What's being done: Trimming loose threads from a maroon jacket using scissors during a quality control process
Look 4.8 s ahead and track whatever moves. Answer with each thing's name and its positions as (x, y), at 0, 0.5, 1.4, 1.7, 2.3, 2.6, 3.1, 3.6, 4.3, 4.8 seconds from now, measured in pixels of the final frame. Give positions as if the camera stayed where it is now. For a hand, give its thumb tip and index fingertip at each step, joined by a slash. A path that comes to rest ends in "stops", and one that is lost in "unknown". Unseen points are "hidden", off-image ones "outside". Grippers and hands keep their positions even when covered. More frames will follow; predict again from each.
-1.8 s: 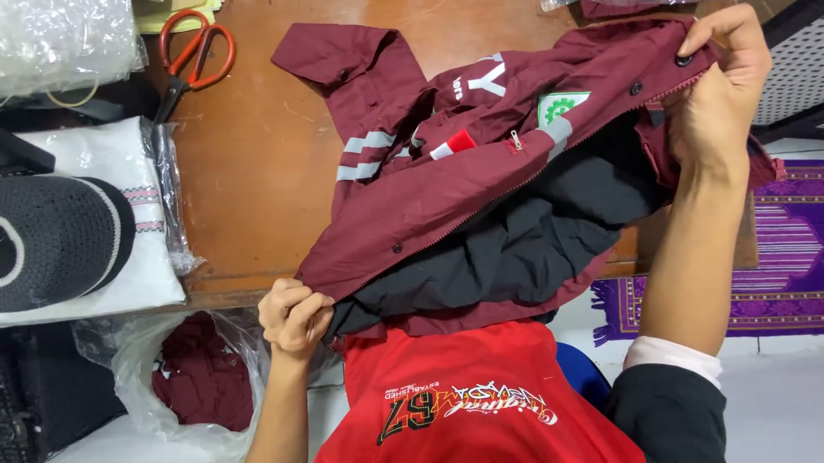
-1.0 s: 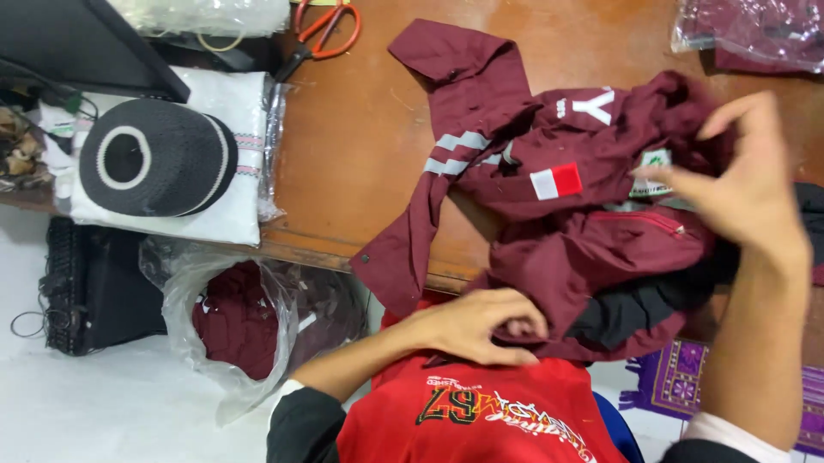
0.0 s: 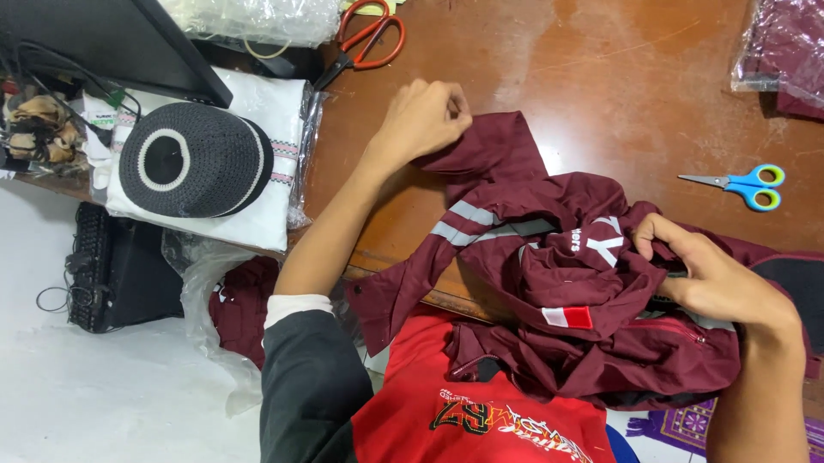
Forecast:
maroon jacket with black lining: (566, 277) (577, 278) (583, 279) (607, 280) (651, 263) (615, 257) (614, 269) (606, 266) (608, 267) (596, 270)
left hand: (460, 108)/(461, 116) (511, 9)/(511, 19) outside (524, 65)/(561, 44) (613, 133)/(631, 129) (585, 102)/(603, 105) (582, 111)/(584, 133) (585, 131)/(582, 142) (629, 223)/(644, 205) (613, 185)/(618, 186)
right hand: (665, 284)/(648, 262) (654, 278)/(649, 262) (650, 278)/(654, 263) (701, 229)/(736, 225) (778, 112)/outside (713, 214)/(767, 152) (701, 208)/(700, 186) (660, 224)/(659, 205) (646, 227)/(645, 211) (646, 226)/(646, 214)

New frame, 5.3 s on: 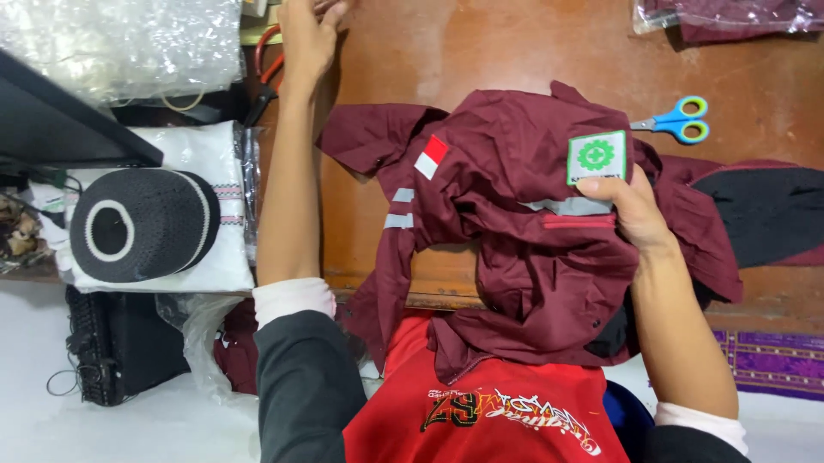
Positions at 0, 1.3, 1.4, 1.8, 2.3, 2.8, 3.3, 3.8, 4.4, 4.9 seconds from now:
maroon jacket with black lining: (534, 231) (546, 235) (543, 236) (539, 230) (537, 234) (548, 233) (563, 242) (553, 254) (546, 243) (526, 215)
left hand: (337, 6)/(335, 3) (525, 185)/(533, 182) (519, 178)/(525, 176) outside/(374, 0) outside (516, 136)/(510, 109) (494, 152)/(488, 102) (490, 193)/(525, 155) (472, 130)/(477, 125) (421, 68)/(420, 67)
right hand: (582, 187)/(577, 165) (583, 176)/(580, 168) (583, 175)/(582, 166) (589, 178)/(576, 158) (584, 183)/(572, 163) (571, 209)/(588, 132) (649, 113)/(685, 89) (652, 106)/(668, 74) (600, 107)/(616, 77) (567, 56)/(546, 64)

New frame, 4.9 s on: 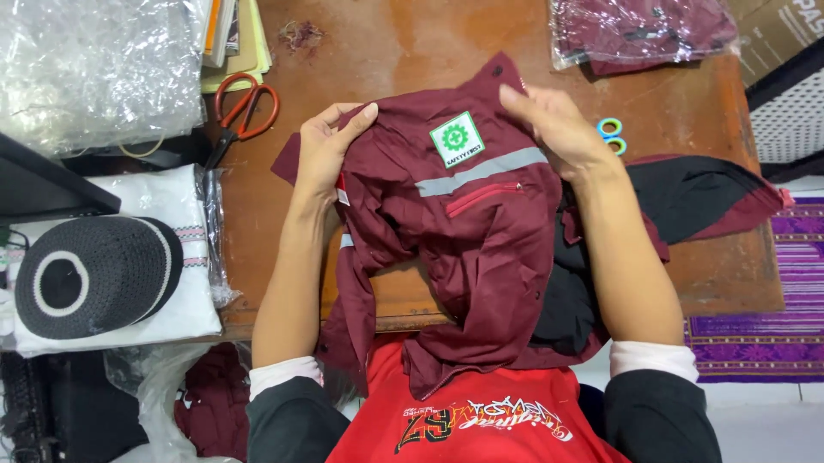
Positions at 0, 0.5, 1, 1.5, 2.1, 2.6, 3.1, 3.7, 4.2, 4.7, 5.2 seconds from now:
left hand: (376, 109)/(375, 108) (364, 108)/(348, 99) (432, 203)/(425, 147) (399, 166)/(405, 155) (471, 196)/(476, 175) (463, 185)/(451, 187) (457, 184)/(451, 189) (426, 169)/(414, 188) (442, 172)/(441, 151) (445, 175)/(443, 167) (450, 178)/(446, 173)
right hand: (499, 93)/(483, 101) (496, 111)/(494, 88) (508, 101)/(505, 81) (521, 159)/(510, 87) (502, 157)/(500, 102) (468, 190)/(470, 139) (470, 179)/(477, 133) (520, 142)/(542, 94) (498, 154)/(517, 106) (485, 184)/(489, 126) (468, 152)/(491, 126)

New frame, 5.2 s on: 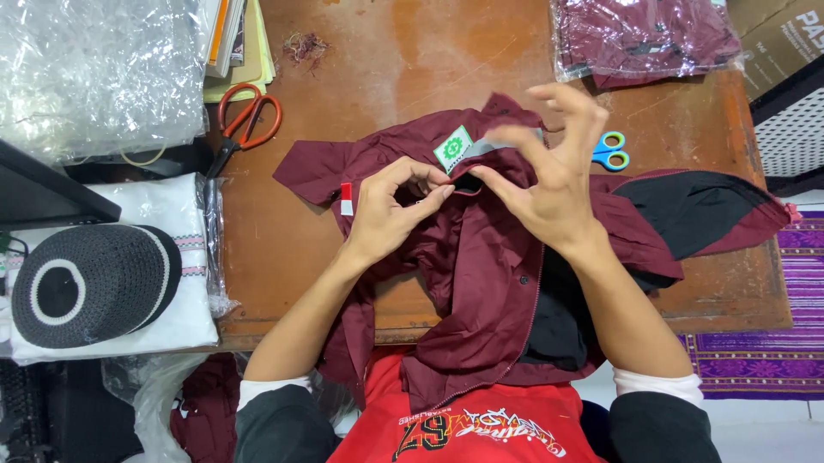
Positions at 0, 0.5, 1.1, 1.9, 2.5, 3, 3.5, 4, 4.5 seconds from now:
left hand: (448, 189)/(445, 184) (450, 189)/(443, 182) (434, 184)/(433, 173) (435, 191)/(445, 192) (428, 182)/(437, 188) (442, 193)/(442, 171) (438, 203)/(443, 206) (428, 189)/(435, 185) (432, 193)/(425, 191)
right hand: (467, 163)/(490, 138) (476, 161)/(470, 172) (490, 153)/(484, 154) (477, 171)/(478, 180) (488, 189)/(486, 178) (492, 171)/(488, 160) (502, 187)/(495, 183) (497, 170)/(489, 182) (486, 164)/(483, 170)

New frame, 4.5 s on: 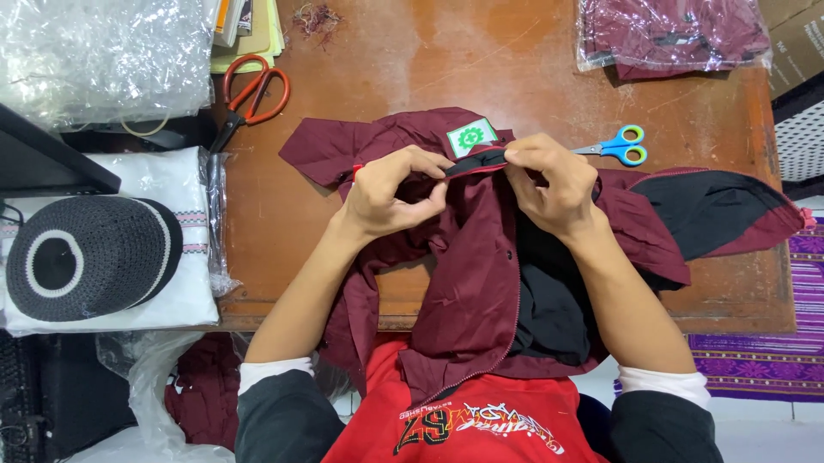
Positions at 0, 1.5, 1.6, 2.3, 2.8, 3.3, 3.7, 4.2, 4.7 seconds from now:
left hand: (448, 178)/(442, 175) (441, 156)/(444, 147) (444, 162)/(446, 153) (448, 168)/(448, 177) (456, 180)/(461, 166) (434, 162)/(437, 147) (435, 172)/(433, 161) (428, 168)/(423, 149) (434, 186)/(427, 165)
right hand: (505, 151)/(502, 157) (489, 182)/(489, 190) (498, 176)/(496, 185) (501, 161)/(491, 170) (513, 171)/(501, 178) (498, 180)/(484, 190) (514, 132)/(519, 139) (513, 143)/(542, 99) (535, 128)/(560, 103)

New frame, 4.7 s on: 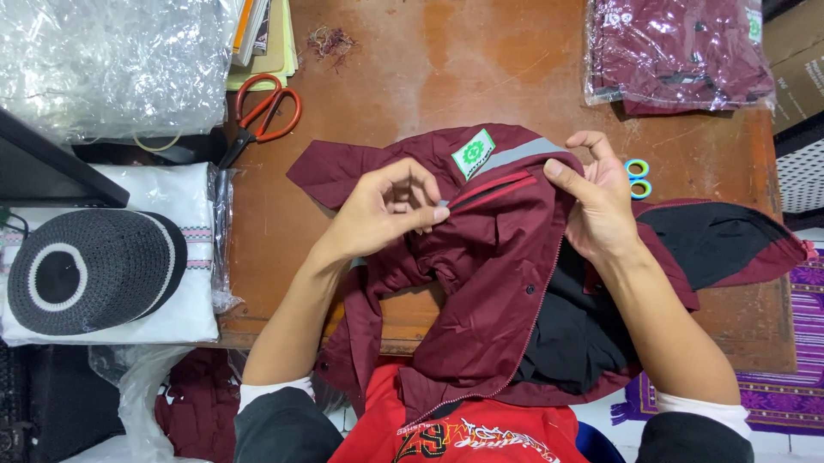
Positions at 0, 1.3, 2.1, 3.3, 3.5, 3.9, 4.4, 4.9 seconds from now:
left hand: (443, 217)/(437, 196) (466, 225)/(472, 214) (458, 218)/(464, 210) (474, 224)/(471, 217) (473, 224)/(471, 212) (464, 211)/(469, 209) (458, 215)/(471, 212) (467, 212)/(461, 224)
right hand: (545, 164)/(569, 140) (522, 193)/(524, 211) (519, 192)/(510, 202) (504, 210)/(501, 211) (507, 206)/(504, 204) (525, 202)/(504, 207) (519, 217)/(518, 228) (522, 209)/(524, 226)

